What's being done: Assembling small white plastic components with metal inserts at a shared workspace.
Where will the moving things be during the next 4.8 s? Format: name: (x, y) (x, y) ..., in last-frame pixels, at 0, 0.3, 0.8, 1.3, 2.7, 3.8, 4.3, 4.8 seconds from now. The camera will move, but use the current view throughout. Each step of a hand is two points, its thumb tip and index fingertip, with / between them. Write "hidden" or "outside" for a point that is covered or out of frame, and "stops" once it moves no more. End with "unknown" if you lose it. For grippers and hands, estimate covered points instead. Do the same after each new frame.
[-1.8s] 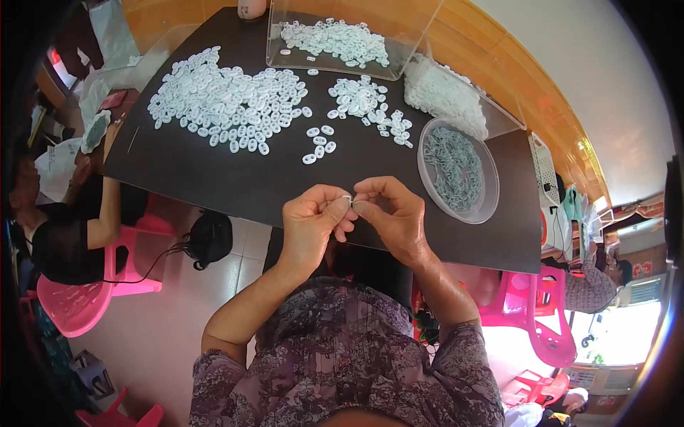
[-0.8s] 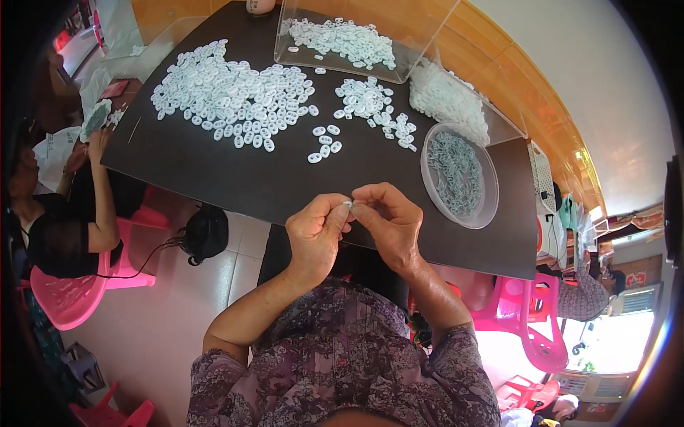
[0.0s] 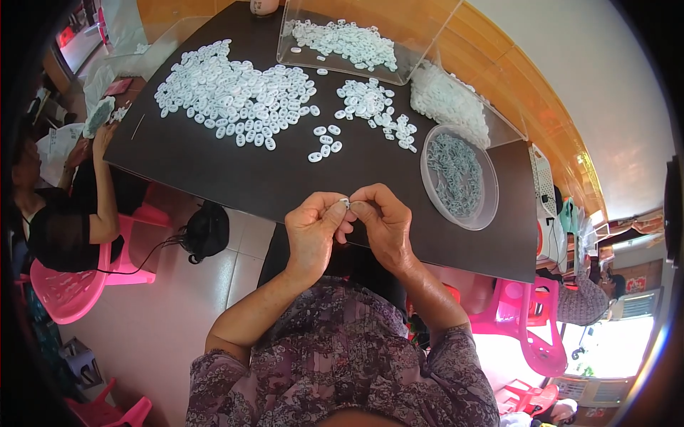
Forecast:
white oval two-hole plate: (337, 146) (337, 146) (337, 146) (337, 146) (357, 188) (349, 190) (343, 193) (343, 196)
left hand: (342, 202)/(349, 203) (339, 204)/(345, 205) (335, 195)/(340, 197) (333, 192)/(339, 194) (339, 195)/(340, 198) (335, 197)/(337, 201) (337, 198)/(341, 197) (340, 203)/(343, 187)
right hand: (354, 205)/(355, 203) (352, 204)/(351, 205) (351, 197)/(348, 197) (354, 190)/(354, 189) (363, 187)/(355, 181) (357, 192)/(351, 183) (353, 194)/(348, 186) (353, 196)/(349, 191)

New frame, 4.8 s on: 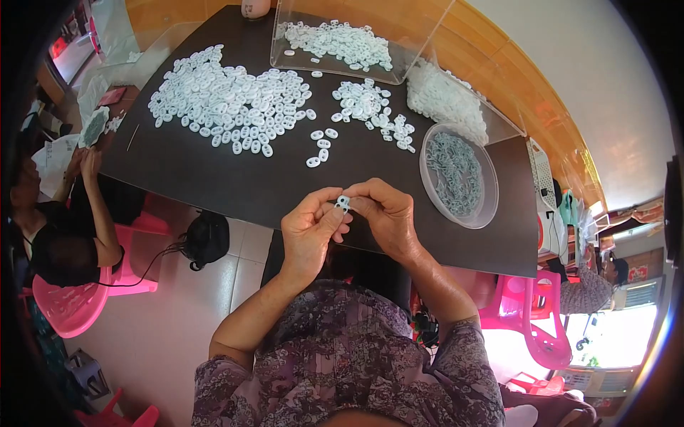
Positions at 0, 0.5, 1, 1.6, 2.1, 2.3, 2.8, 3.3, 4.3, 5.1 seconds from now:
left hand: (340, 209)/(342, 192) (342, 209)/(343, 191) (336, 203)/(343, 194) (334, 208)/(339, 198) (335, 211)/(338, 197) (335, 213)/(338, 198) (337, 216)/(338, 199) (334, 216)/(335, 198) (333, 209)/(333, 194) (339, 206)/(339, 207)
right hand: (353, 201)/(348, 195) (356, 203)/(349, 197) (347, 217)/(346, 194) (346, 222)/(346, 200) (347, 221)/(349, 200) (346, 222)/(347, 202) (350, 213)/(348, 204) (350, 212)/(347, 204) (356, 200)/(352, 192) (355, 196)/(355, 190)

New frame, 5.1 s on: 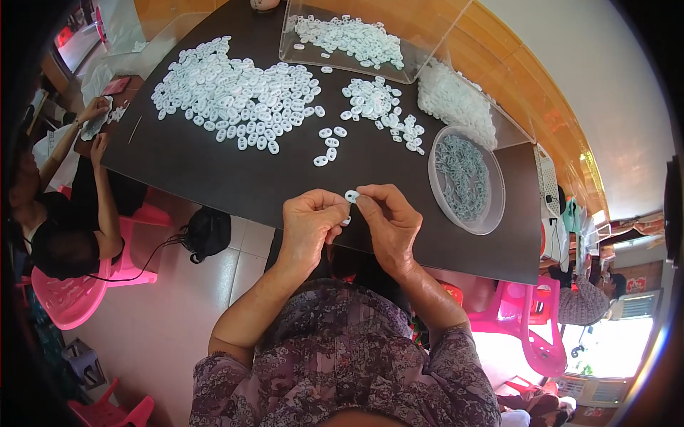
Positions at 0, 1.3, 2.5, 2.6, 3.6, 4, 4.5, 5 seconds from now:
small white plastic clip: (346, 221) (344, 206) (346, 218) (346, 218) (338, 216) (333, 206) (334, 205) (343, 205)
grey insert pin: hidden (349, 208) (349, 216) (349, 216) (340, 204) (336, 200) (333, 198) hidden
white oval two-hole plate: (352, 196) (355, 184) (355, 184) (355, 184) (355, 184) (355, 183) (354, 197) (353, 201)
left hand: (346, 207)/(346, 208) (345, 203)/(345, 196) (342, 220)/(345, 200) (344, 219)/(346, 199) (337, 214)/(331, 192) (330, 206)/(332, 193) (330, 203)/(331, 200) (332, 199)/(336, 198)
right hand: (363, 198)/(364, 191) (357, 209)/(355, 200) (358, 216)/(356, 202) (358, 216)/(355, 204) (347, 212)/(348, 209) (361, 187)/(361, 175) (359, 200)/(362, 195) (353, 204)/(352, 192)

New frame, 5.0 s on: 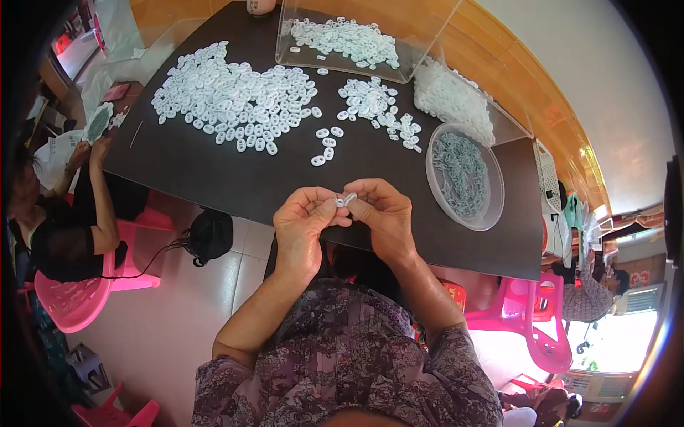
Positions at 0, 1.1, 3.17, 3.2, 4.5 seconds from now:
small white plastic clip: (340, 203) (341, 218) (338, 217) (339, 217) (337, 233)
white oval two-hole plate: (349, 199) (349, 199) (336, 209) (337, 210) (335, 227)
left hand: (329, 197)/(333, 196) (337, 213)/(336, 200) (329, 217)/(331, 203) (329, 218)/(331, 204) (326, 232)/(329, 221)
right hand: (350, 203)/(349, 191) (356, 195)/(346, 190) (339, 225)/(337, 201) (340, 224)/(337, 201) (333, 233)/(341, 213)

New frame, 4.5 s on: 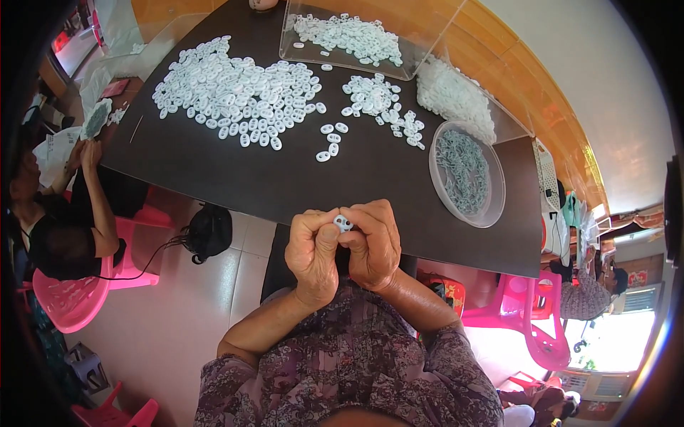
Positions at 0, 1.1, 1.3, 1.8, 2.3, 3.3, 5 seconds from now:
small pile of white plastic pieces: (378, 102) (378, 102) (378, 102) (368, 101) (366, 126) (358, 132) (371, 136)
left hand: (333, 227)/(336, 216) (340, 185)/(343, 178) (351, 156)/(358, 145) (411, 143)/(416, 132) (367, 107)/(368, 97) (417, 166)/(422, 148) (377, 206)/(382, 197)
right hand: (340, 228)/(348, 209) (504, 88)/(506, 86) (491, 88)/(494, 85) (490, 116)/(494, 110) (470, 139)/(472, 134) (458, 165)/(460, 159) (383, 210)/(381, 204)

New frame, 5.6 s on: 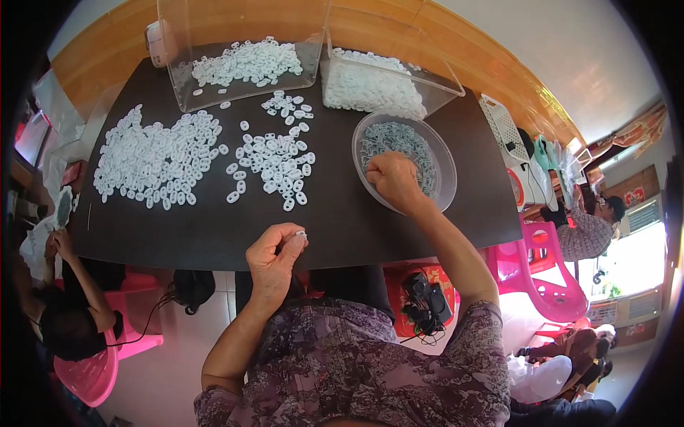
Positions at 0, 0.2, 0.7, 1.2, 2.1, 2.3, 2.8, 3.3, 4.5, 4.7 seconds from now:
small white plastic clip: (300, 234) (305, 236) (302, 238) (300, 233) (285, 241) (285, 242) (281, 244) (280, 245) (268, 236) (267, 235)
grey insert pin: hidden hidden hidden (323, 222) (294, 238) (294, 241) (289, 244) (284, 243) (275, 236) (275, 236)
left hand: (300, 237)/(302, 232) (303, 239)/(304, 234) (303, 242)/(302, 236) (299, 236)/(301, 230) (286, 246)/(285, 233) (285, 244)/(286, 238) (282, 247)/(283, 241) (283, 245)/(281, 244) (269, 240)/(268, 228) (268, 239)/(268, 228)
right hand: (372, 174)/(373, 173) (371, 172)/(373, 174) (390, 164)/(388, 159) (330, 227)/(326, 212) (302, 241)/(298, 225) (302, 242)/(296, 226) (298, 245)/(292, 232) (290, 244)/(289, 236) (308, 205)/(298, 203) (301, 209)/(296, 206)

